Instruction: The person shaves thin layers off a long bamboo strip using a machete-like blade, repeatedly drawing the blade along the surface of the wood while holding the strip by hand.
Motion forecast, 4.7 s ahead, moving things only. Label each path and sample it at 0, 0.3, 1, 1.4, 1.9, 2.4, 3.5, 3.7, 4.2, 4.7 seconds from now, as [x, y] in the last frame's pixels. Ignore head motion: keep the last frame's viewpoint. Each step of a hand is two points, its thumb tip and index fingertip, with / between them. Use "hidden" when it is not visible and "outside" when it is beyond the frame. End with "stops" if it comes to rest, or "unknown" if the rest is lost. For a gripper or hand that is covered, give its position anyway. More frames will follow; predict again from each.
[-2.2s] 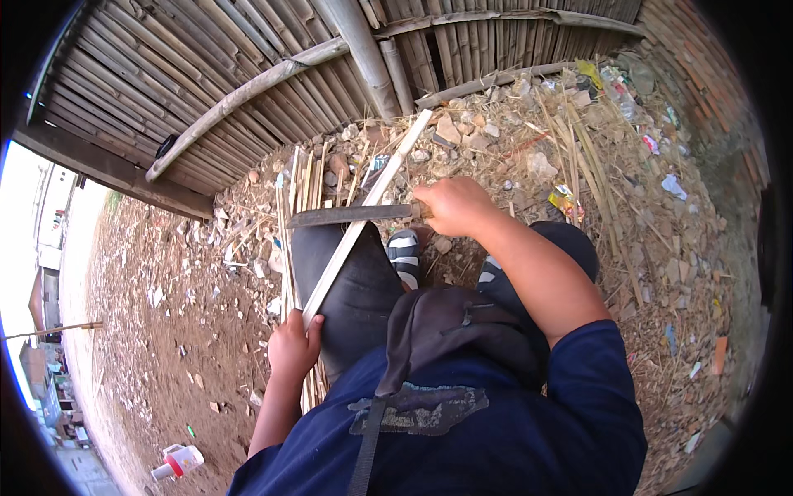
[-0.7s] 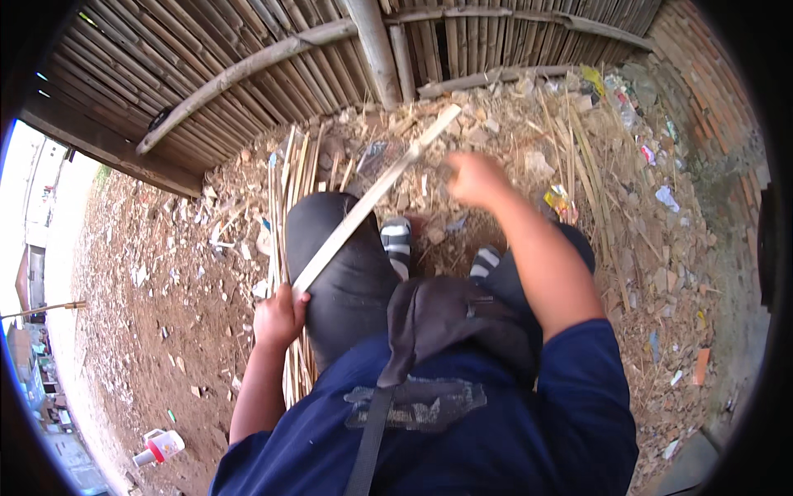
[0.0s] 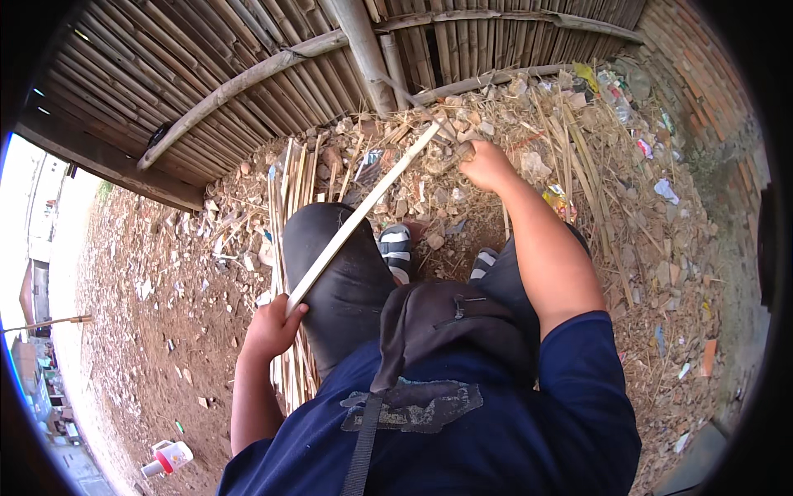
long bamboo strip: [359, 215] [362, 209] [352, 205] [353, 207] [354, 213] [356, 213] [360, 209] [364, 206] [350, 196] [348, 186]
machete with wooden handle: [421, 108] [379, 192] [383, 154] [364, 195] [395, 146] [395, 145] [373, 170] [402, 152] [488, 63] [368, 170]
left hand: [304, 307]/[287, 314] [303, 306]/[289, 314] [303, 307]/[297, 314] [304, 309]/[299, 316] [302, 308]/[295, 312] [301, 307]/[294, 312] [304, 307]/[291, 311] [304, 306]/[292, 309] [302, 306]/[292, 312] [305, 296]/[302, 310]
right hand: [461, 165]/[460, 158] [437, 195]/[432, 186] [444, 188]/[444, 182] [427, 204]/[426, 198] [435, 184]/[439, 179] [436, 183]/[438, 177] [434, 195]/[435, 186] [450, 175]/[450, 173] [478, 123]/[488, 123] [429, 201]/[435, 182]

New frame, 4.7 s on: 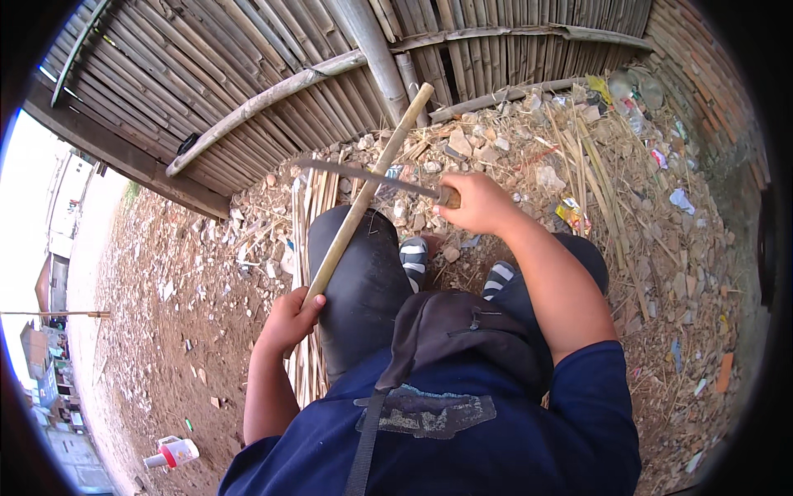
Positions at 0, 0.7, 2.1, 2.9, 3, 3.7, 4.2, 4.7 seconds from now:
long bamboo strip: [365, 196] [388, 198] [379, 195] [378, 213] [377, 215] [383, 213] [379, 213] [373, 214]
machete with wooden handle: [383, 180] [371, 192] [408, 143] [416, 154] [399, 159] [409, 175] [411, 169] [451, 106]
left hand: [321, 296]/[318, 310] [329, 289]/[317, 308] [316, 283]/[313, 310] [312, 296]/[308, 324] [311, 300]/[308, 328] [315, 301]/[307, 321] [308, 304]/[304, 331] [307, 314]/[310, 338]
right hand: [439, 210]/[446, 191] [432, 215]/[434, 198] [456, 181]/[454, 171] [469, 183]/[466, 173] [458, 192]/[452, 182] [467, 188]/[461, 181] [467, 189]/[465, 182] [480, 164]/[485, 152]

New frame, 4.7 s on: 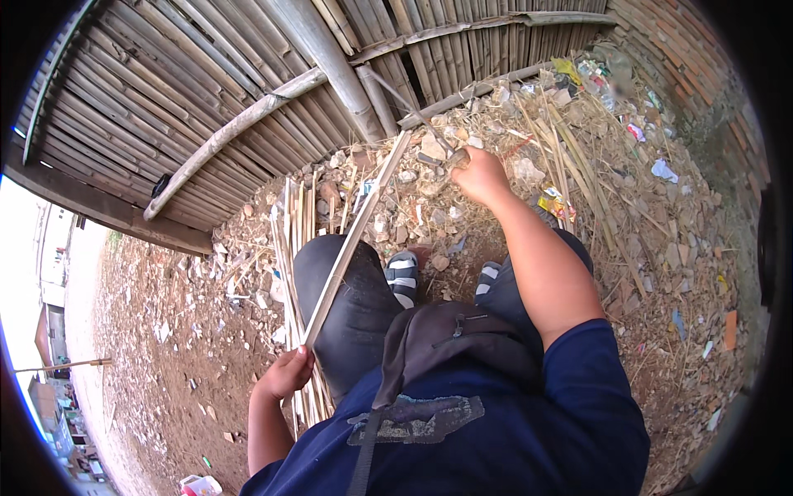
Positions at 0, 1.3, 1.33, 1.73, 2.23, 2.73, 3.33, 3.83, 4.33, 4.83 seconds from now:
machete with wooden handle: [418, 115] [371, 200] [372, 198] [435, 107] [386, 172] [369, 189] [354, 225] [360, 210] [368, 194] [349, 234]
left hand: [302, 346]/[309, 369] [308, 339]/[297, 346] [308, 339]/[297, 346] [308, 342]/[298, 350] [315, 335]/[302, 341] [316, 332]/[302, 341] [320, 330]/[303, 331] [321, 325]/[301, 330] [325, 332]/[309, 339] [321, 330]/[305, 342]
right hand: [455, 171]/[459, 158] [445, 202]/[439, 194] [445, 204]/[438, 197] [463, 166]/[467, 155] [441, 200]/[441, 195] [433, 209]/[427, 196] [431, 219]/[423, 208] [432, 214]/[426, 204] [434, 213]/[432, 200] [420, 227]/[419, 221]

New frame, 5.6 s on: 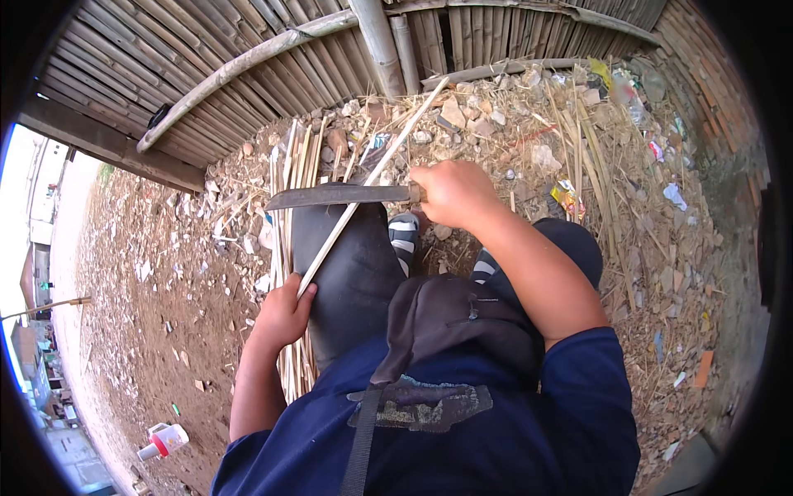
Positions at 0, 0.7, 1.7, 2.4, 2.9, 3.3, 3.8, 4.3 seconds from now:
long bamboo strip: [368, 185] [377, 184] [381, 181] [374, 181] [374, 183] [372, 204] [373, 200] [370, 184]
machete with wooden handle: [352, 193] [369, 155] [420, 129] [409, 116] [449, 81] [440, 88] [394, 150] [373, 172]
left hand: [312, 287]/[300, 292] [315, 283]/[303, 288] [318, 277]/[307, 283] [309, 280]/[296, 286] [310, 279]/[297, 286] [309, 302]/[285, 289] [302, 307]/[291, 313] [305, 296]/[293, 309]
right hand: [429, 198]/[429, 188] [439, 179]/[438, 170] [456, 168]/[454, 162] [465, 162]/[463, 154] [479, 144]/[485, 138] [479, 147]/[484, 137] [460, 182]/[462, 164] [451, 189]/[450, 176]

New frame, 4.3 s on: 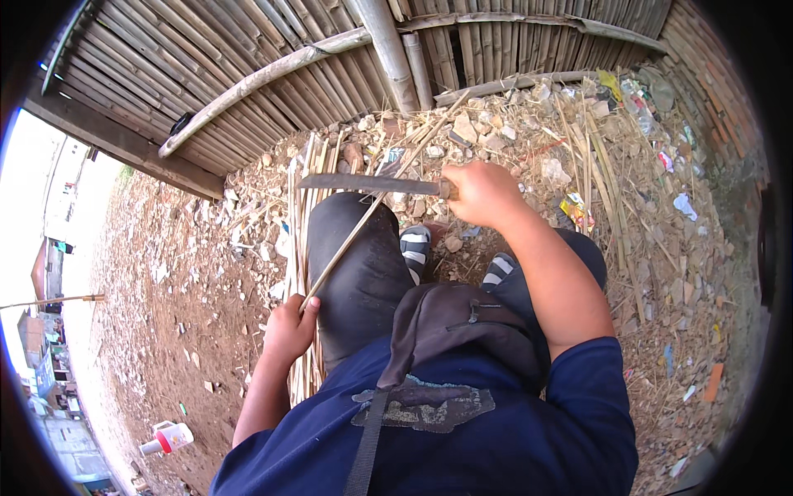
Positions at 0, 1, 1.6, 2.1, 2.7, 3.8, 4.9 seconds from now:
machete with wooden handle: [382, 184] [379, 187] [382, 163] [371, 191] [445, 126] [411, 152] [426, 138]
right hand: [456, 199]/[455, 188] [444, 205]/[446, 199] [447, 193]/[447, 185] [444, 205]/[442, 194] [480, 164]/[481, 160] [467, 184]/[482, 170] [463, 180]/[467, 177]

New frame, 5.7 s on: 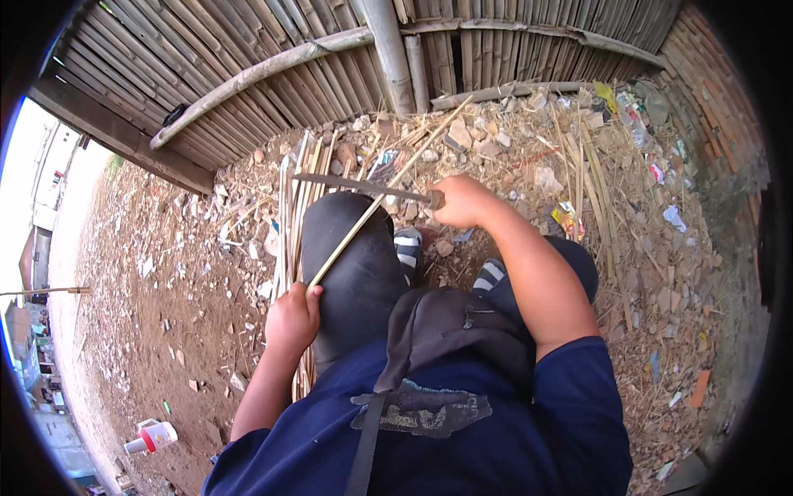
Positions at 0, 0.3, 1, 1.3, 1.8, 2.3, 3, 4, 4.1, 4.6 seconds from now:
long bamboo strip: [385, 191] [385, 190] [385, 191] [385, 183] [383, 180] [378, 196] [380, 199] [376, 205] stops
machete with wooden handle: [374, 188] [373, 178] [399, 172] [419, 128] [392, 160] [402, 150] [366, 212] [374, 198] [409, 150] [403, 156]
left hand: [317, 287]/[303, 302] [318, 288]/[304, 303] [317, 291]/[303, 304] [312, 285]/[302, 300] [309, 282]/[305, 302] [305, 293]/[306, 325] [302, 301]/[302, 328] [300, 308]/[301, 335] stops
right hand: [441, 216]/[437, 209] [439, 210]/[437, 205] [450, 206]/[447, 199] [459, 184]/[468, 169] [447, 193]/[446, 187] [453, 185]/[455, 175] [437, 201]/[426, 187] [442, 198]/[443, 190] [448, 191]/[446, 183] [449, 194]/[453, 186]

